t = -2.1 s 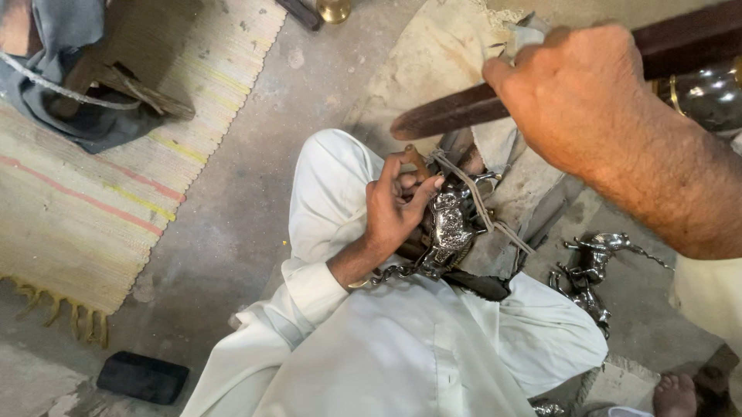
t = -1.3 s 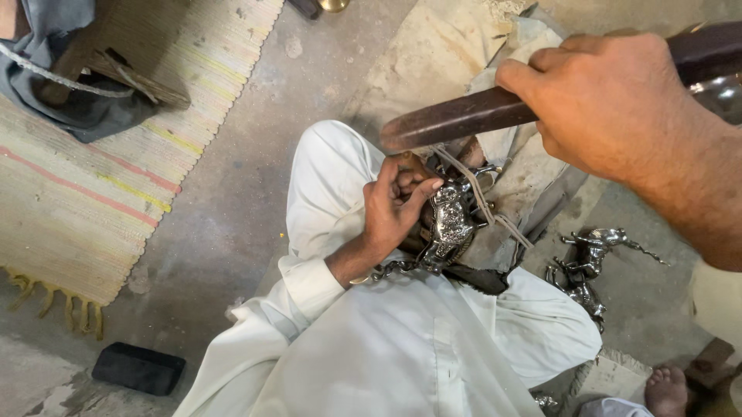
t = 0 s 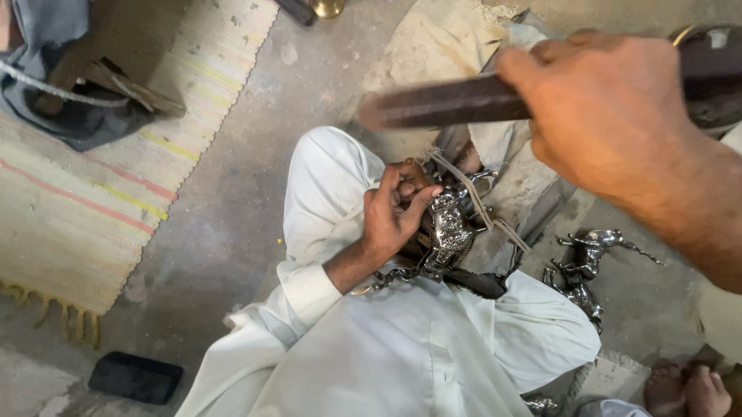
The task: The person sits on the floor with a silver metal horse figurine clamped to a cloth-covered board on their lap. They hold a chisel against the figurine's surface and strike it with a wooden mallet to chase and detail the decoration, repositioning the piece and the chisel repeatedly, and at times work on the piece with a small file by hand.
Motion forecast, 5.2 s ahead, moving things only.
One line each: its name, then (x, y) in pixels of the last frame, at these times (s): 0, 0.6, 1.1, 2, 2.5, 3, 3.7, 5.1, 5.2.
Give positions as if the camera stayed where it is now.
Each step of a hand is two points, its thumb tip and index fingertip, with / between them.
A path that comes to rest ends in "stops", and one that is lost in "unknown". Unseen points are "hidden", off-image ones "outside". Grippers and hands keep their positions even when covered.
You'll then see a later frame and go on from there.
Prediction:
dark wooden mallet stick: (562, 93) (567, 105) (580, 147) (595, 134) (590, 151) (591, 160) (583, 167) (590, 169) (589, 174)
small brown chisel: (417, 174) (418, 173) (439, 174) (444, 173) (441, 172) (438, 176) (440, 175) (440, 178) (443, 181)
left hand: (438, 184)/(418, 166) (436, 184)/(421, 164) (431, 188)/(448, 153) (424, 187)/(446, 157) (435, 183)/(442, 153) (428, 189)/(440, 165) (432, 185)/(445, 162) (439, 194)/(440, 169) (437, 196)/(443, 172)
right hand: (545, 112)/(522, 74) (548, 112)/(538, 98) (563, 169)/(562, 139) (591, 152)/(594, 126) (603, 167)/(596, 135) (590, 175)/(587, 137) (601, 185)/(594, 151) (582, 187)/(591, 163) (581, 190)/(583, 162)

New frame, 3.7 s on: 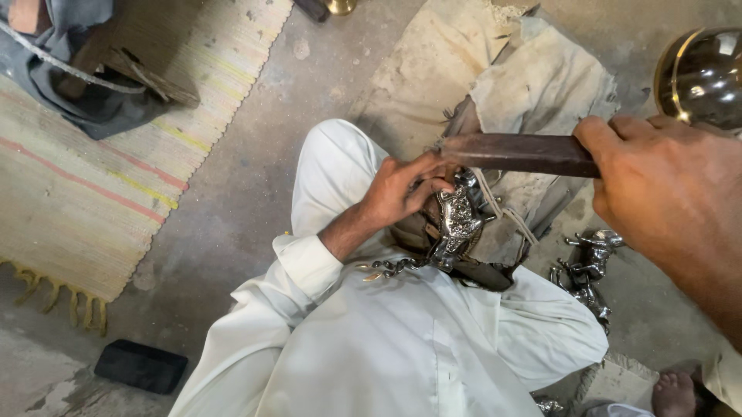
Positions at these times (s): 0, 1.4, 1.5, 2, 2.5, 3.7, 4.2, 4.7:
dark wooden mallet stick: (591, 158) (599, 162) (598, 166) (589, 174) (595, 178) (600, 172) (617, 176) (591, 184)
left hand: (439, 179)/(453, 155) (446, 188)/(448, 163) (444, 190)/(451, 165) (435, 184)/(450, 170) (435, 185)/(455, 165) (443, 184)/(439, 156) (447, 194)/(444, 173) (446, 193)/(442, 174)
right hand: (609, 176)/(602, 142) (590, 180)/(600, 156) (589, 182)/(591, 154) (602, 196)/(597, 158) (610, 199)/(609, 167) (587, 187)/(596, 163) (593, 179)/(605, 161) (589, 193)/(589, 168)

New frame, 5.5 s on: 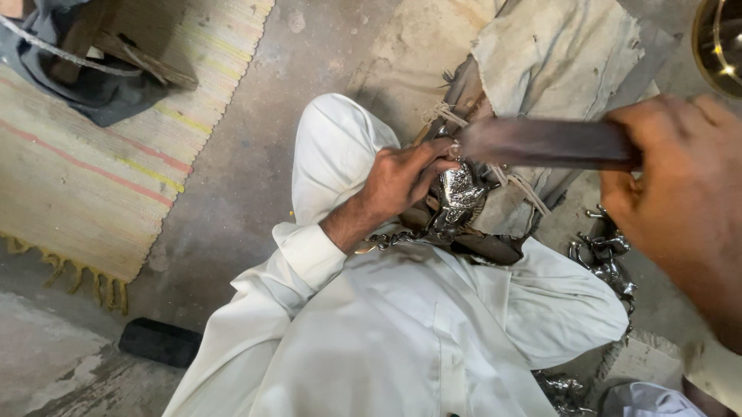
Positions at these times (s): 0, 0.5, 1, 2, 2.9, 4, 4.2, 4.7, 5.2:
dark wooden mallet stick: (614, 146) (604, 146) (628, 148) (618, 168) (597, 151) (613, 106) (610, 107) (615, 110) (618, 118)
small brown chisel: (453, 152) (432, 141) (463, 160) (472, 153) (453, 119) (452, 133) (449, 131) (444, 127) (457, 127)
left hand: (443, 166)/(448, 142) (440, 151)/(434, 127) (435, 168)/(461, 147) (454, 166)/(475, 146) (464, 142)/(449, 113) (460, 150)/(442, 132) (459, 152)/(446, 128) (454, 144)/(444, 113) (459, 152)/(450, 117)
right hand: (605, 163)/(613, 138) (627, 174)/(621, 139) (628, 159)/(628, 137) (640, 182)/(639, 166) (582, 168)/(594, 143) (610, 120)/(613, 89) (618, 125)/(620, 93) (642, 130)/(634, 102) (610, 130)/(617, 106)

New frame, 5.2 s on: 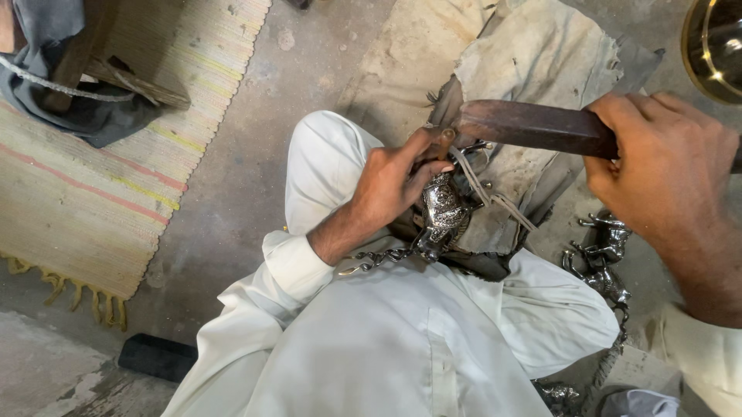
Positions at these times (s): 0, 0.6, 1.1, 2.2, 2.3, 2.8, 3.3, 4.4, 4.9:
dark wooden mallet stick: (603, 134) (596, 127) (600, 142) (617, 147) (619, 142) (592, 156) (600, 144) (596, 153) (603, 152)
small brown chisel: (445, 144) (432, 138) (453, 152) (458, 151) (456, 151) (459, 138) (462, 141) (458, 150) (457, 149)
left hand: (448, 168)/(437, 134) (439, 156)/(428, 123) (451, 172)/(448, 135) (455, 173)/(450, 141) (454, 172)/(451, 138) (453, 165)/(461, 128) (456, 168)/(459, 131) (454, 176)/(459, 139) (447, 176)/(452, 142)
right hand: (596, 145)/(601, 124) (605, 148)/(609, 120) (581, 150)/(586, 126) (598, 158)/(614, 135) (598, 162)/(614, 140) (575, 168)/(586, 146) (584, 157)/(593, 124) (590, 166)/(592, 143) (590, 165)/(596, 142)

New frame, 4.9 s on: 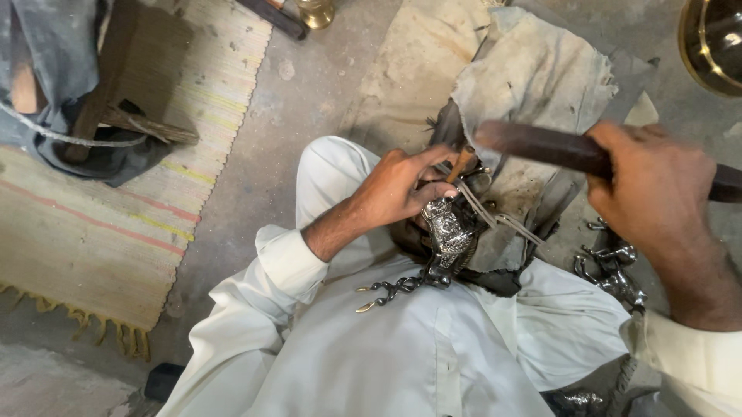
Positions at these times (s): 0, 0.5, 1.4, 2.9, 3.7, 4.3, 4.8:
dark wooden mallet stick: (605, 160) (575, 195) (478, 253) (573, 231) (594, 232) (566, 249) (520, 310)
small brown chisel: (459, 166) (396, 159) (414, 173) (472, 196) (474, 197) (464, 210) hidden
left hand: (451, 193)/(454, 159) (408, 179)/(405, 155) (420, 195)/(422, 168) (454, 210)/(479, 183) (455, 212)/(480, 186) (442, 215)/(471, 203) (478, 287)/(497, 281)
right hand: (594, 173)/(597, 150) (549, 212)/(565, 198) (452, 273)/(454, 269) (552, 228)/(569, 228) (559, 234)/(583, 224) (559, 252)/(567, 236) (522, 289)/(539, 279)

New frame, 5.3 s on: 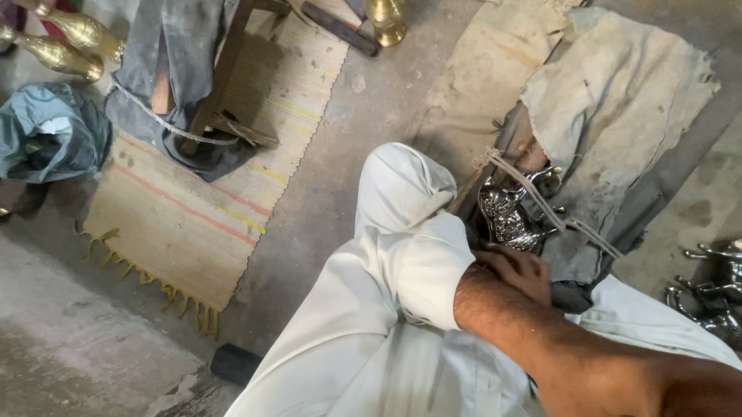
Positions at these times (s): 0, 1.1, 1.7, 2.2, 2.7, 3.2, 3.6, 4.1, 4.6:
small brown chisel: hidden hidden (520, 389) (473, 224) (471, 155) (472, 138) (473, 124) (474, 106) (565, 199)
silver horned animal figurine: (510, 218) (524, 224) (566, 222) (594, 220) (655, 212) (639, 226) (635, 221) (644, 234) (683, 254)
grey rope loop: (540, 202) (540, 202) (540, 202) (522, 175) (513, 161) (518, 170) (515, 159) (540, 150) (540, 150)
left hand: (659, 356)/(660, 354) (535, 287)/(536, 300) (575, 344)/(625, 355) (542, 208)/(534, 194) (483, 151)/(497, 128) (519, 151)/(528, 139) (486, 88)/(496, 82) (491, 105)/(512, 82) (559, 221)/(579, 202)
right hand: (483, 288)/(479, 255) (470, 292)/(471, 277) (524, 292)/(537, 283) outside/(675, 286) outside outside/(715, 290) (670, 276)/(683, 272) (666, 295)/(677, 291) (724, 320)/(733, 323)

